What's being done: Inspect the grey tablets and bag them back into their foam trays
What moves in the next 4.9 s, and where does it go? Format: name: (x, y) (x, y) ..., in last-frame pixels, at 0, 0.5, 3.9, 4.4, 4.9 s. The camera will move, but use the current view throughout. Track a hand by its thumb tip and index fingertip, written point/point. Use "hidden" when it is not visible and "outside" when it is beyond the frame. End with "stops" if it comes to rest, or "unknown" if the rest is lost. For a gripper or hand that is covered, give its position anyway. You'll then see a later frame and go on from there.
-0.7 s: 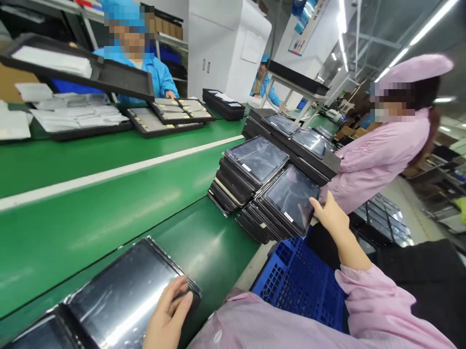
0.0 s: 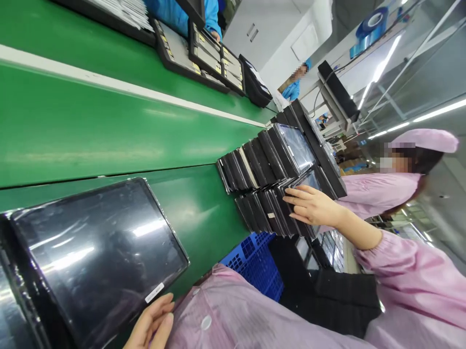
right hand: (290, 217)/(295, 219) (277, 212)/(278, 206) (229, 219)/(230, 219) (216, 272)/(214, 258) (226, 298)/(220, 284)

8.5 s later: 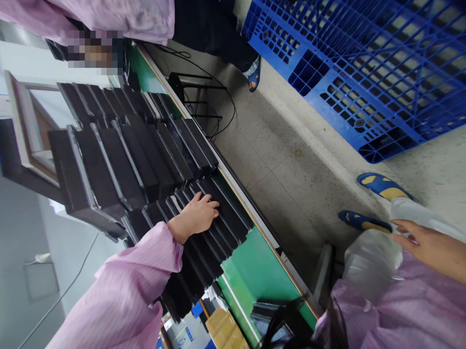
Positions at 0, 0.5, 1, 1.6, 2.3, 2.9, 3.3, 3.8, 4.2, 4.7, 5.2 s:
clear protective film: hidden hidden hidden (296, 337) (296, 337) (296, 337) (296, 337) (296, 337) (296, 337) outside (294, 341)
left hand: (207, 215)/(213, 220) (228, 204)/(228, 208) outside outside outside outside outside outside outside/(307, 347) outside outside

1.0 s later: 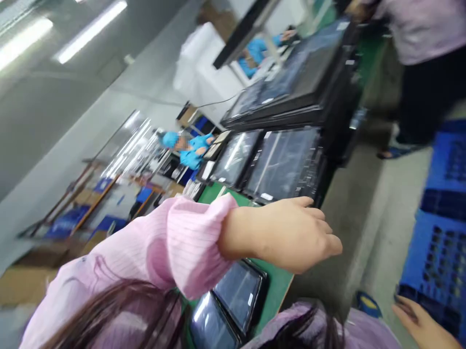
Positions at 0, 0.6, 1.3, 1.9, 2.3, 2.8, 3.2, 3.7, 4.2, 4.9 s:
clear protective film: hidden (220, 340) (220, 340) outside (219, 344) (219, 338) stops
clear protective film: hidden (238, 287) (238, 287) (238, 287) (238, 287) (238, 287) (238, 287) (234, 315) (235, 287) (236, 287)
left hand: (315, 255)/(312, 258) outside outside outside outside (226, 341)/(224, 329) (237, 313)/(232, 299) (230, 315)/(232, 314) (228, 306)/(221, 289) (237, 345)/(244, 328)
right hand: (394, 307)/(396, 305) (248, 286)/(249, 274) (229, 293)/(229, 281) (218, 302)/(226, 300) (211, 331)/(209, 327) (227, 293)/(227, 280) (231, 252)/(230, 253) (225, 317)/(233, 319) (246, 275)/(236, 267) (236, 272)/(244, 264)

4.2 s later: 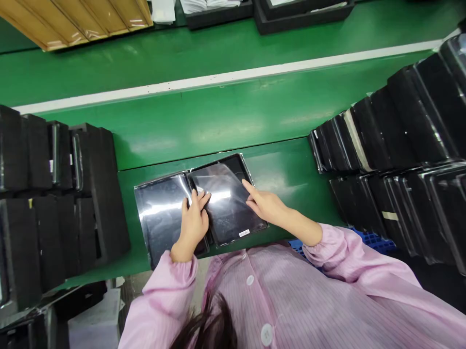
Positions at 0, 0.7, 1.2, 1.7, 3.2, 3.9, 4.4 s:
grey tablet: (167, 219) (167, 219) (183, 234) (169, 237) (123, 278) (168, 223) (156, 236)
grey tablet: (228, 200) (228, 200) (228, 200) (232, 211) (154, 249) (193, 211) (177, 229)
clear protective film: (226, 204) (231, 208) (211, 207) (226, 219) hidden hidden hidden
left hand: (202, 211)/(201, 189) (198, 249)/(213, 240) (167, 249)/(162, 253) (147, 245)/(153, 236) (83, 313)/(80, 280) (135, 195)/(149, 189) (125, 185)/(124, 169)
right hand: (249, 205)/(238, 186) (244, 198)/(256, 195) unknown

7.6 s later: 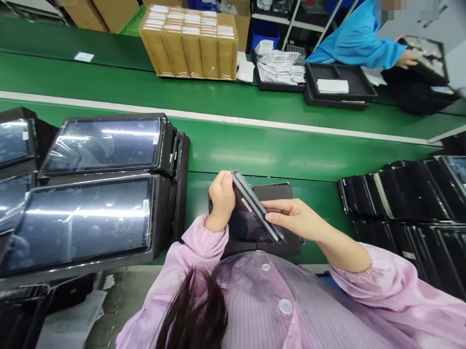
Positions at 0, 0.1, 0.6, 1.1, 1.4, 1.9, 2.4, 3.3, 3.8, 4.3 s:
grey tablet: (252, 213) (252, 213) (247, 217) (245, 222) (245, 218) (241, 218) (239, 218) (266, 253) (267, 241) (268, 226)
grey tablet: (261, 207) (261, 207) (257, 212) (257, 213) (258, 209) (256, 212) (250, 210) (282, 252) (273, 218) (261, 174)
left hand: (225, 171)/(230, 184) (225, 171)/(229, 185) (221, 179)/(230, 188) (222, 179)/(229, 189) (226, 175)/(230, 189) (223, 179)/(228, 190) (216, 176)/(223, 188) (240, 212)/(248, 224) unknown
right hand: (264, 217)/(252, 210) (262, 216)/(252, 211) (249, 224)/(247, 224) (246, 221)/(253, 228) (245, 223)/(251, 226) (242, 224)/(266, 228) (274, 234)/(249, 220) (309, 335)/(290, 280) (315, 241)/(292, 221) (327, 245)/(326, 223)

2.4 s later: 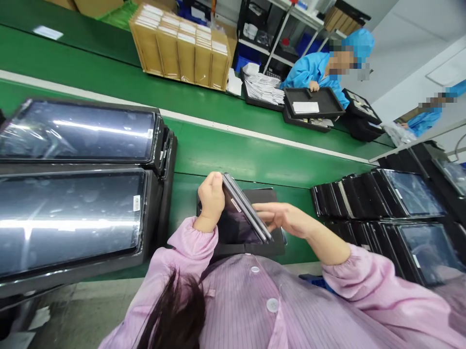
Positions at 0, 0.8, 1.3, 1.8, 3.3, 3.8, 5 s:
grey tablet: (240, 213) (270, 241) (274, 228) (278, 212) (212, 240) (226, 235) (263, 208)
grey tablet: (250, 207) (283, 241) (279, 207) (274, 166) (293, 213) (275, 219) (295, 232)
left hand: (219, 173)/(222, 186) (242, 207)/(246, 221) unknown
right hand: (279, 222)/(247, 217) (328, 286)/(296, 259) (314, 224)/(297, 208) (325, 225)/(320, 212) (311, 212)/(299, 201) (255, 218)/(249, 215) (261, 226)/(257, 210)

